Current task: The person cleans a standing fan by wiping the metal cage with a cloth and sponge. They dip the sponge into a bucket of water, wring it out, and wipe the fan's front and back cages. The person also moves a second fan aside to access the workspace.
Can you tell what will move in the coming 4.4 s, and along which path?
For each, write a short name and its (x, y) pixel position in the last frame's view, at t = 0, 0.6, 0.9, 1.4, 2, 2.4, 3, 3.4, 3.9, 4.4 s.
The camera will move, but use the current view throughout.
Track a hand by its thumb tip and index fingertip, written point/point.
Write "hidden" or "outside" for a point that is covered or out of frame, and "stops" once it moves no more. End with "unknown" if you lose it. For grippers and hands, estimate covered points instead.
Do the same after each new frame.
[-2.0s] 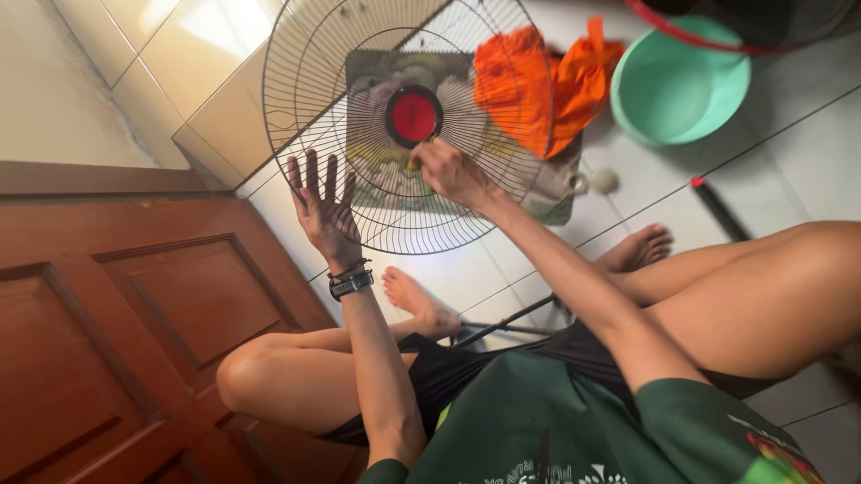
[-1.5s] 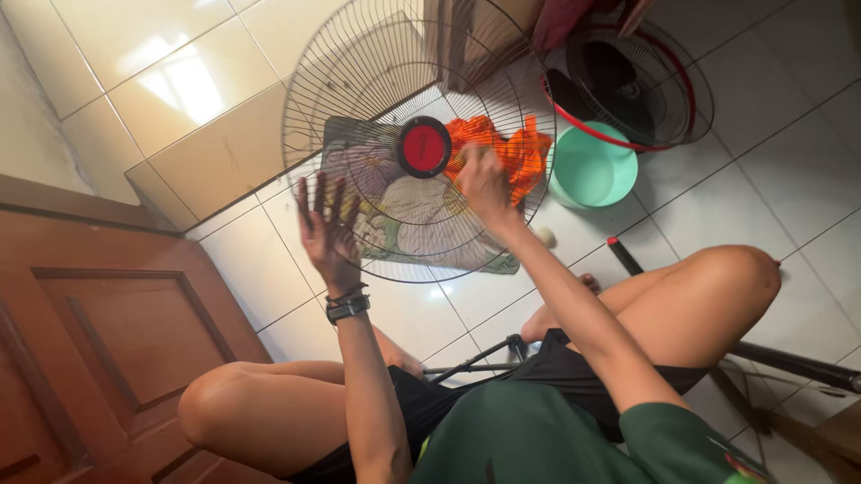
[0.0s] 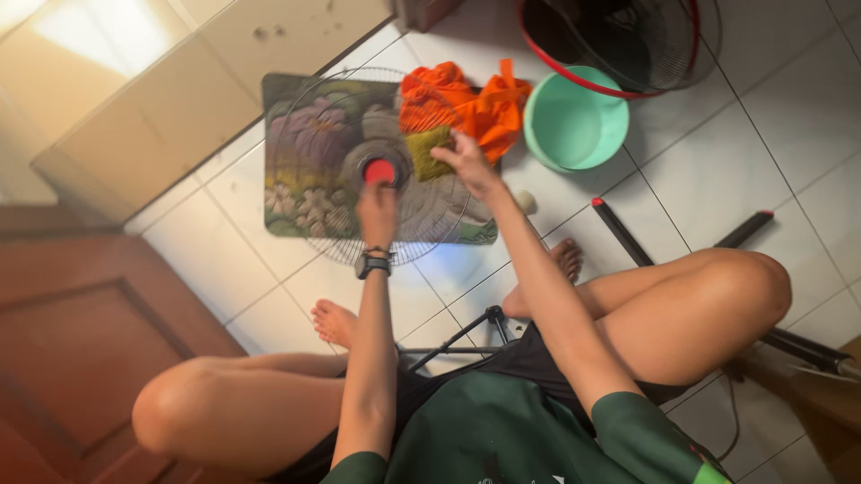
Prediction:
wire fan cage with red center cap: (379, 173) (360, 173) (372, 170) (394, 159) outside (785, 91) (770, 123) stops
wire fan cage with open center hub: (638, 20) (638, 20) (638, 20) (638, 20) (638, 20) (638, 20) (638, 20) (635, 14) (586, 56) (358, 138)
yellow-green sponge: (430, 152) (427, 160) (380, 197) (425, 202) (642, 96) (670, 131) (642, 122) (569, 99) (439, 105) (276, 222)
left hand: (389, 190)/(386, 182) (423, 193)/(420, 183) (370, 196)/(367, 191) (417, 191)/(414, 184) (641, 85)/(637, 68) (674, 115)/(676, 100) (641, 109)/(642, 90) (565, 83)/(565, 64) (456, 75)/(433, 79) (282, 198)/(277, 205)
right hand: (436, 150)/(433, 135) (431, 154)/(432, 149) (438, 158)/(449, 150) (469, 198)/(461, 199) (662, 130)/(654, 120) (699, 147)/(688, 141) (675, 102)/(643, 122) (666, 97)/(665, 103) (586, 187)/(608, 178) (447, 198)/(453, 181)

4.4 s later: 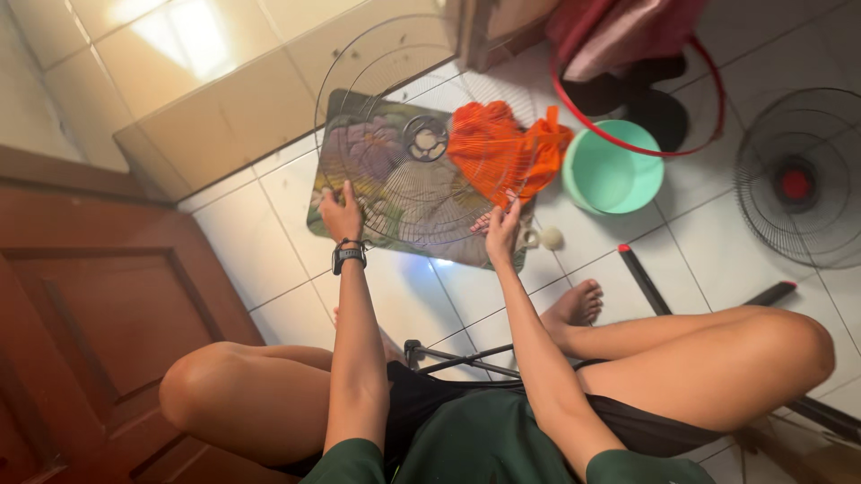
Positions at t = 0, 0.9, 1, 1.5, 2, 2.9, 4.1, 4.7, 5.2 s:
wire fan cage with open center hub: (425, 138) (379, 160) (379, 160) (379, 160) (379, 160) (379, 160) (396, 153) (410, 158) (423, 145)
yellow-green sponge: (336, 202) (592, 174) (598, 182) (589, 185) (577, 181) (589, 163) (423, 175) (383, 155) (370, 191)
left hand: (347, 181)/(339, 188) (548, 185)/(554, 161) (555, 197)/(564, 182) (565, 179)/(576, 171) (570, 183)/(586, 172) (573, 182)/(585, 173) (324, 183)/(312, 167) (404, 154)/(374, 114) (385, 136)/(370, 97)
right hand: (497, 207)/(504, 192) (588, 170)/(600, 169) (595, 186)/(608, 177) (587, 177)/(581, 174) (579, 168)/(576, 186) (587, 151)/(582, 170) (423, 177)/(423, 169) (375, 168)/(374, 143) (363, 202)/(370, 190)

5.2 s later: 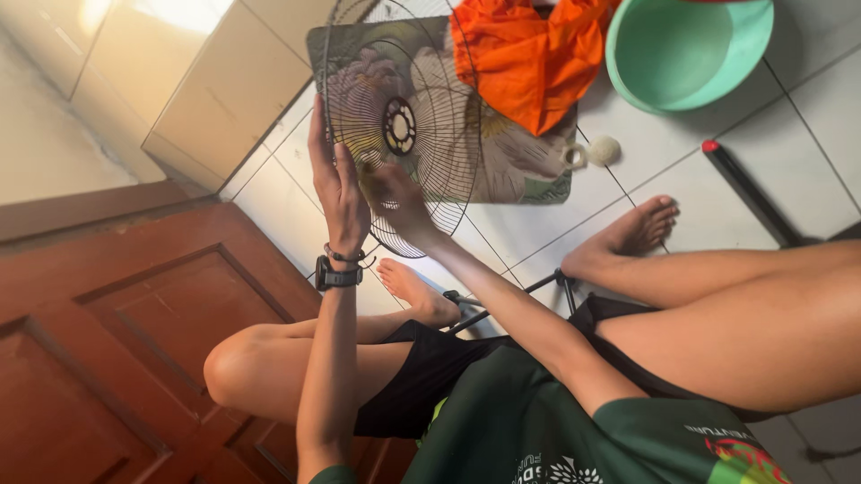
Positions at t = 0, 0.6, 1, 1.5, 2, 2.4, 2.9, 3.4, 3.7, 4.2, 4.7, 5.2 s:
wire fan cage with open center hub: (400, 125) (417, 119) (422, 120) (430, 123) (414, 142) (425, 115) (422, 101) (422, 121) (459, 129) (456, 86) (428, 153) (431, 128)
yellow-green sponge: (373, 181) (388, 140) (374, 133) (406, 118) (433, 104) (373, 87) (369, 92) (414, 193) (441, 67) (424, 113) (402, 207) (393, 144)
left hand: (342, 143)/(318, 101) (323, 147)/(300, 112) (341, 144)/(309, 105) (379, 143)/(359, 98) (374, 144)/(356, 99) (363, 117)/(355, 75) (345, 111)/(350, 69) (394, 130)/(379, 72) (430, 144)/(418, 94) (392, 164)/(368, 143) (362, 150)/(343, 120) (361, 158)/(339, 125)
right hand: (368, 195)/(372, 180) (389, 144)/(393, 139) (374, 138)/(380, 130) (371, 135)/(380, 126) (425, 102)/(430, 99) (362, 84)/(364, 73) (368, 95)/(371, 86) (405, 200)/(408, 190) (448, 73)/(441, 68) (413, 128)/(417, 108) (397, 212)/(388, 197) (390, 167)/(391, 155)

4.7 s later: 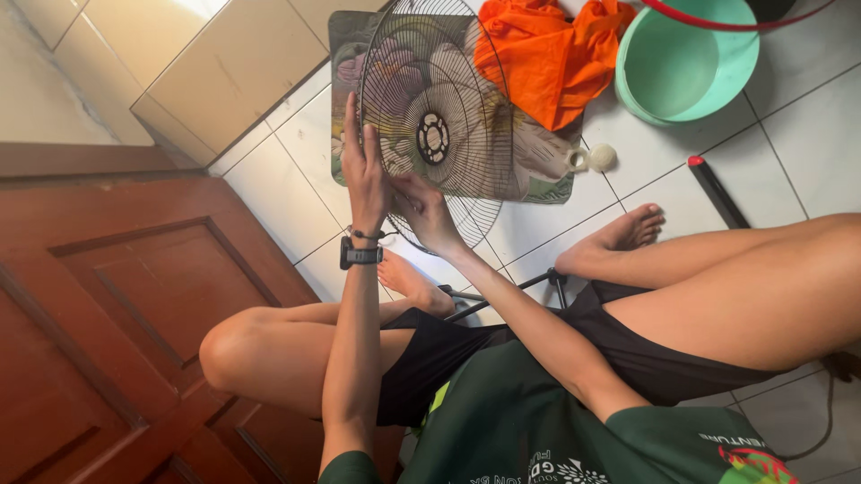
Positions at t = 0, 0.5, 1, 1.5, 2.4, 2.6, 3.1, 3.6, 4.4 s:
wire fan cage with open center hub: (433, 137) (439, 112) (452, 102) (451, 86) (440, 111) (443, 118) (442, 114) (441, 132) (423, 92)
yellow-green sponge: (400, 192) (395, 127) (389, 118) (412, 84) (405, 135) (409, 132) (414, 124) (362, 138) (375, 166)
left hand: (367, 128)/(348, 96) (366, 135)/(346, 99) (374, 135)/(359, 98) (404, 171)/(368, 126) (365, 155)/(345, 121) (367, 152)/(346, 121) (365, 160)/(345, 127) (367, 145)/(360, 130) (341, 124)/(328, 84)
right hand: (395, 197)/(386, 180) (390, 151)/(392, 138) (384, 139)/(394, 130) (418, 86)/(415, 68) (415, 133)/(420, 130) (402, 126)/(406, 126) (418, 114)/(421, 115) (364, 152)/(357, 144) (361, 173)/(364, 150)

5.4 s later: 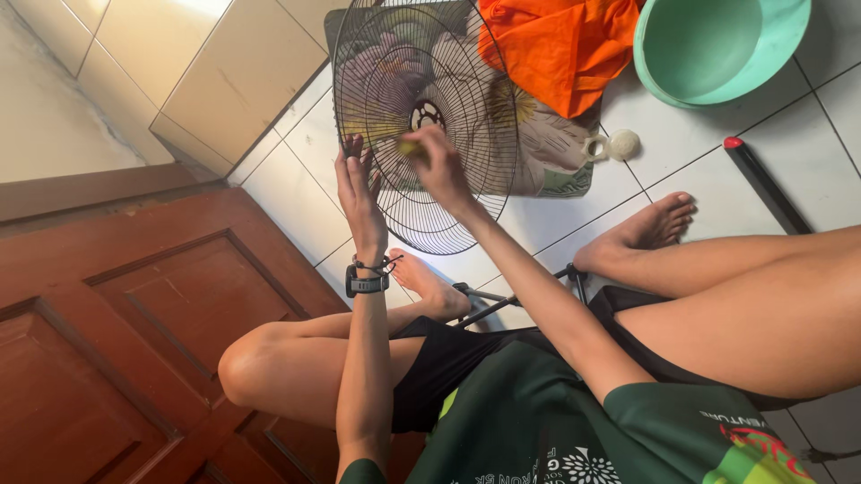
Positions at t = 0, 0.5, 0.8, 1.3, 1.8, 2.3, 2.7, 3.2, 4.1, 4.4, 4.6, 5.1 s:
wire fan cage with open center hub: (426, 122) (425, 122) (431, 128) (424, 98) (409, 174) (425, 141) (433, 135) (439, 137) (438, 129) (446, 108) (424, 81) (409, 118)
yellow-green sponge: (410, 147) (407, 127) (388, 128) (375, 114) (383, 243) (387, 152) (401, 163) (395, 160) (417, 128) (406, 109) (370, 169) (437, 118)
left hand: (349, 165)/(349, 142) (349, 167)/(349, 141) (360, 171)/(352, 144) (368, 183)/(354, 140) (318, 130)/(310, 116) (373, 167)/(343, 146) (371, 161)/(341, 138) (377, 162)/(349, 130) (364, 159)/(344, 127) (395, 182)/(385, 148) (320, 145)/(294, 96) (360, 159)/(329, 127)
right hand: (406, 151)/(405, 134) (397, 128)/(400, 123) (388, 128)/(390, 122) (357, 127)/(370, 105) (378, 263)/(375, 243) (382, 157)/(387, 141) (398, 175)/(400, 162) (398, 153)/(400, 145) (425, 137)/(426, 121) (382, 99)/(393, 73) (351, 171)/(358, 142) (426, 129)/(428, 117)

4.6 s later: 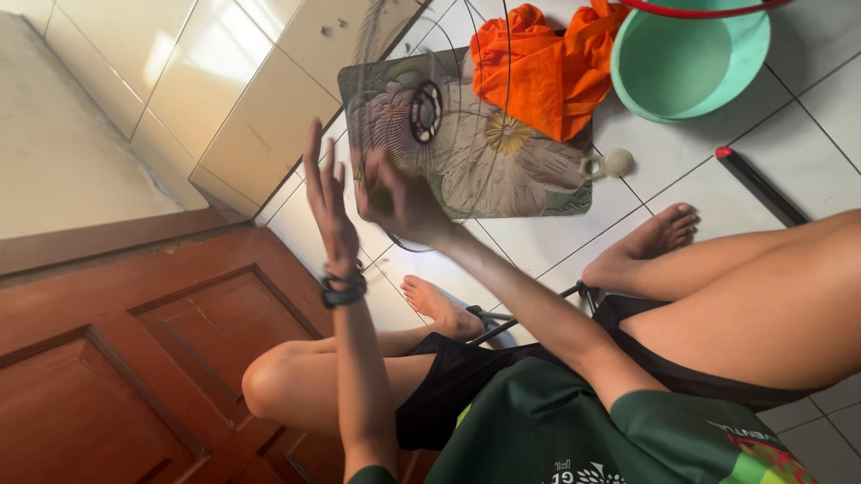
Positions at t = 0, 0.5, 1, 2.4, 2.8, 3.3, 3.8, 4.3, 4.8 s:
wire fan cage with open center hub: (425, 112) (415, 146) (423, 148) (413, 121) (386, 161) (400, 135) (421, 165) (422, 156) (433, 152)
yellow-green sponge: (378, 192) (443, 146) (397, 172) (381, 158) (394, 264) (432, 148) (388, 211) (392, 178) (375, 144)
left hand: (332, 172)/(309, 130) (371, 185)/(342, 157) (375, 178)/(352, 154) (378, 200)/(366, 176) (352, 163)/(306, 132) (320, 184)/(297, 158) (364, 190)/(337, 161) (362, 189)/(338, 161) (379, 193)/(354, 162)
right hand: (360, 195)/(366, 169) (433, 156)/(435, 145) (406, 183)/(407, 171) (379, 166)/(383, 138) (388, 276)/(382, 253) (428, 159)/(428, 141) (374, 220)/(372, 209) (402, 189)/(405, 174) (364, 144)/(368, 142)

